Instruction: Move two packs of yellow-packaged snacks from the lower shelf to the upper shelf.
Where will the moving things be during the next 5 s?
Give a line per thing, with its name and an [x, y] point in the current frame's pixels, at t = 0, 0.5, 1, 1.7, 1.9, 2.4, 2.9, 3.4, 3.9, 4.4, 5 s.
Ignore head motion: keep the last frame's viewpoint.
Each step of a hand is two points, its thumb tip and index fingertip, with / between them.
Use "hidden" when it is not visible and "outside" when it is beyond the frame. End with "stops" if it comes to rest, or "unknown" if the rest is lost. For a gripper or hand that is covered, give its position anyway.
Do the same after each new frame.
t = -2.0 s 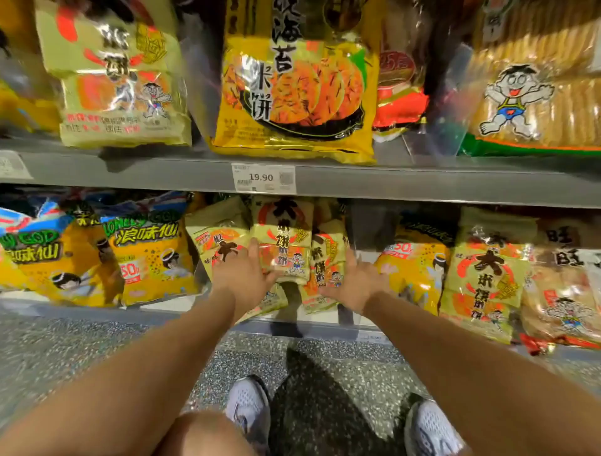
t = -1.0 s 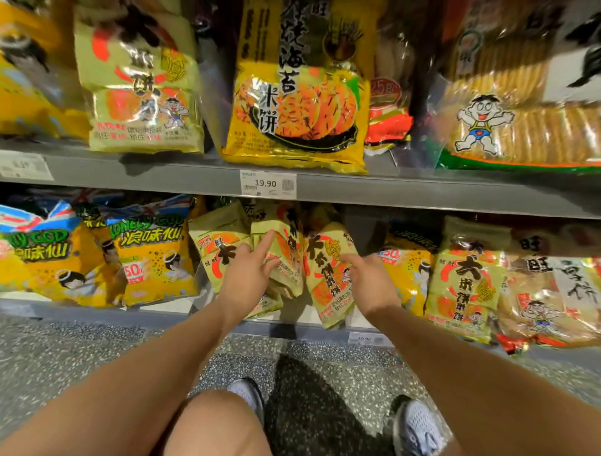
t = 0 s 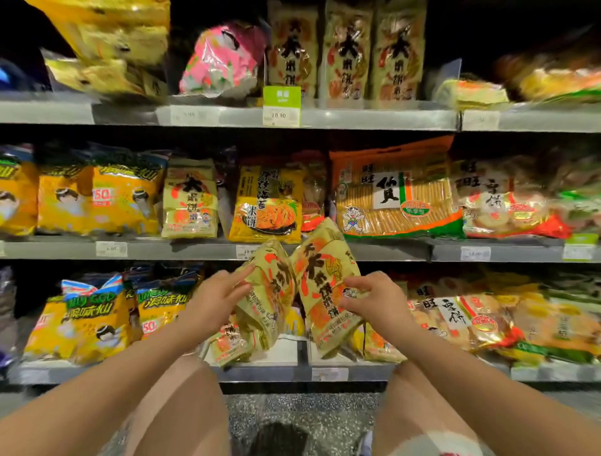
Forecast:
pale yellow rice cracker pack: [266, 290] [283, 145] [295, 48] [295, 65] [293, 67] [291, 72] [291, 75] [286, 74] stops
pale yellow rice cracker pack: [327, 285] [364, 140] [369, 58] [354, 66] [354, 66] [349, 77] [348, 76] stops
pale yellow rice cracker pack: [474, 93] [474, 93] [474, 93] [474, 93] [474, 93] [474, 93] [474, 93] [474, 93] [474, 93] [469, 89] [482, 74]
left hand: [248, 279]/[253, 258] [254, 144]/[253, 106] [275, 50]/[268, 20] [284, 73]/[280, 45] [277, 78]/[275, 54] [304, 82]/[299, 65] [317, 94]/[308, 85] [382, 85]/[372, 82] [465, 94]/[451, 69] [476, 100]/[458, 82] [471, 95]/[463, 72]
right hand: [337, 299]/[343, 277] [375, 167]/[386, 142] [384, 68]/[394, 53] [374, 57]/[382, 50] [374, 58]/[382, 55] [361, 83]/[366, 84] [331, 91]/[331, 103] [393, 79]/[392, 80] [469, 103]/[518, 72] [463, 106]/[497, 102] [493, 87]/[511, 87]

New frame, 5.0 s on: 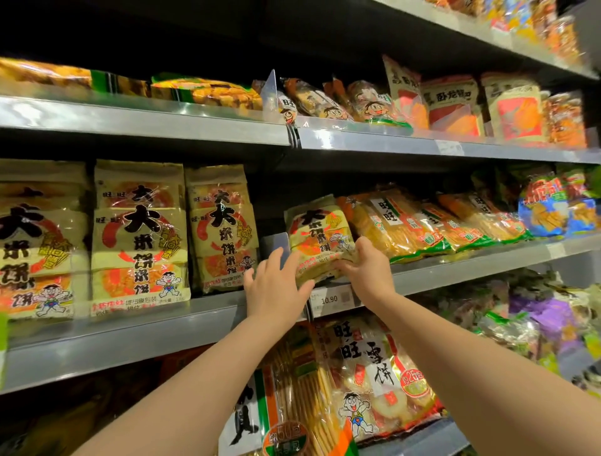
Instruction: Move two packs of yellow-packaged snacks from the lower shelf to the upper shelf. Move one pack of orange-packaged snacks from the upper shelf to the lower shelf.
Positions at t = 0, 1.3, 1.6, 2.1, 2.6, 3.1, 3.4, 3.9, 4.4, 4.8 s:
pale yellow rice cracker pack: [319, 240] [236, 232] [241, 235] [237, 239] [242, 248] stops
large orange senbei cracker pack: [282, 404] [282, 404] [282, 404] [282, 404] [282, 404] [282, 404] [253, 393] [258, 386] stops
clear plastic shelf divider: [275, 247] [267, 253] [279, 249] [286, 255] stops
left hand: [312, 272]/[297, 243] [222, 275]/[211, 241] [225, 275]/[220, 244] [221, 271]/[217, 265] [223, 293]/[226, 277] outside outside outside outside outside
right hand: [335, 258]/[352, 256] [255, 262]/[263, 252] [265, 264]/[281, 243] [240, 276]/[237, 273] [258, 302]/[259, 283] [287, 438]/[301, 408] outside/[323, 413] [294, 425]/[325, 433] [284, 429]/[324, 383] outside/[305, 418]

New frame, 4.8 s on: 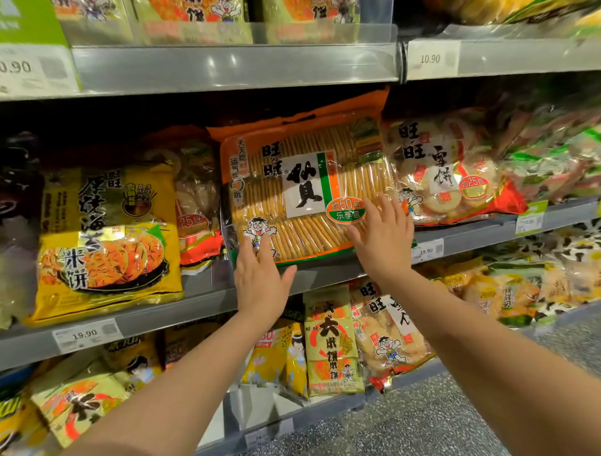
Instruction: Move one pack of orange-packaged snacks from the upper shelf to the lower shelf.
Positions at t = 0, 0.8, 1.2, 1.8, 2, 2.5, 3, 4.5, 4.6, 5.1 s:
large orange senbei cracker pack: [306, 183] [305, 184] [307, 185] [313, 185] [317, 182] [372, 221] [445, 333] [428, 327] [426, 326] [398, 336]
pale yellow rice cracker pack: [332, 341] [332, 341] [332, 341] [332, 341] [332, 341] [332, 341] [332, 341] [324, 342] [320, 343] [296, 355]
left hand: [292, 261]/[262, 228] [292, 252]/[252, 224] [297, 251]/[252, 220] [300, 257]/[251, 221] [302, 259]/[252, 218] [338, 321]/[286, 262] [345, 406]/[299, 340] [311, 343]/[304, 357] [306, 339]/[301, 354] [270, 339]/[260, 346]
right hand: [349, 222]/[366, 196] [349, 215]/[398, 195] [355, 197]/[384, 205] [351, 195]/[359, 200] [361, 195]/[367, 189] [438, 245]/[436, 233] [537, 384]/[537, 342] [473, 355]/[475, 338] [471, 355]/[473, 338] [435, 359]/[438, 343]

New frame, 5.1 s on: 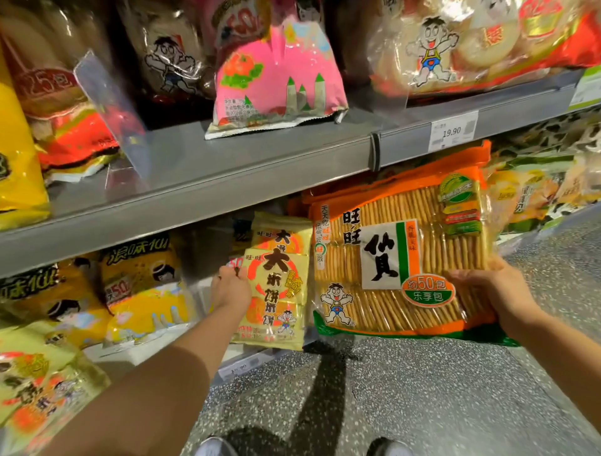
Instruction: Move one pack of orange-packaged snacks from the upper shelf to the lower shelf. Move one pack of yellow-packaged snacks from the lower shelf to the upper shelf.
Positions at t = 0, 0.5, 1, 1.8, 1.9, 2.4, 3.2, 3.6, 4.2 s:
large orange senbei cracker pack: [399, 252] [377, 250] [373, 249] [333, 256] [324, 256] [280, 270] [278, 273] [276, 273] [288, 269]
pale yellow rice cracker pack: [272, 282] [285, 280] [296, 288] [209, 302] [184, 309] [178, 317] [193, 317] [176, 324] [148, 421]
left hand: [237, 267]/[226, 275] [270, 273]/[230, 265] [283, 287]/[262, 259] [183, 265]/[167, 289] [161, 269]/[139, 294] [151, 291]/[132, 312] [169, 297]/[153, 303] [149, 300]/[137, 315] [75, 411]/outside
right hand: [448, 277]/[453, 257] [413, 274]/[420, 254] [404, 272]/[415, 254] [369, 280]/[373, 260] [361, 275]/[358, 264] [305, 273]/[304, 271] [288, 280]/[323, 236] [236, 286]/[271, 242] outside/[189, 353]

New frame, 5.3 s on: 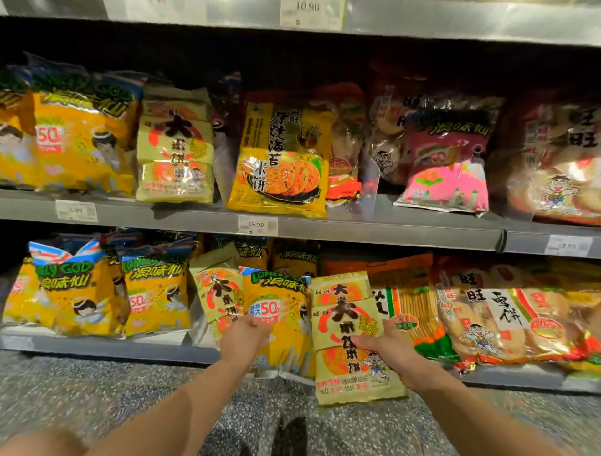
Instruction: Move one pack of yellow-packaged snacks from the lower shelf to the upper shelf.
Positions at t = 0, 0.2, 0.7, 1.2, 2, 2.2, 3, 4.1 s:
pale yellow rice cracker pack: [352, 337] [353, 320] [342, 311] [342, 313] [389, 281] [429, 199] outside outside
bright yellow Lonely God chip bag: [279, 320] [279, 307] [288, 296] [288, 286] [293, 302] stops
left hand: [269, 321]/[266, 328] [275, 310]/[270, 310] [288, 314]/[285, 306] [298, 307]/[288, 298] [334, 249]/[340, 242] [380, 169]/[388, 159] outside outside
right hand: [345, 333]/[373, 315] [346, 316]/[367, 303] [342, 312]/[354, 305] [344, 314]/[356, 304] [394, 284]/[406, 257] [433, 205]/[445, 182] outside outside

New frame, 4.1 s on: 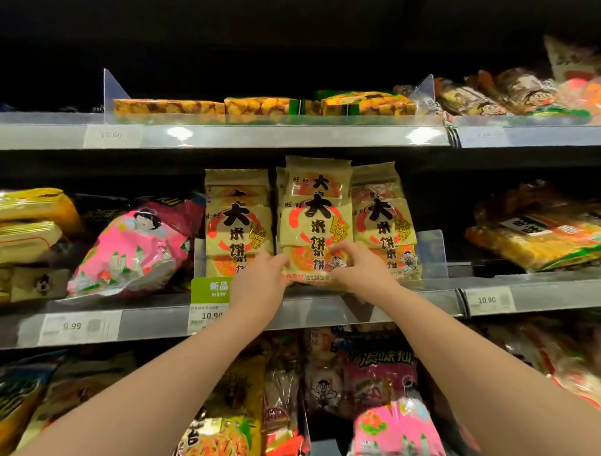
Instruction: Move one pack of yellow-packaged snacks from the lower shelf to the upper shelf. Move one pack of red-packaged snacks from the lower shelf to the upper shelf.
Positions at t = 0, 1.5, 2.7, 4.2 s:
left hand: [293, 269]/[287, 257] outside outside outside
right hand: [330, 271]/[326, 251] outside outside outside

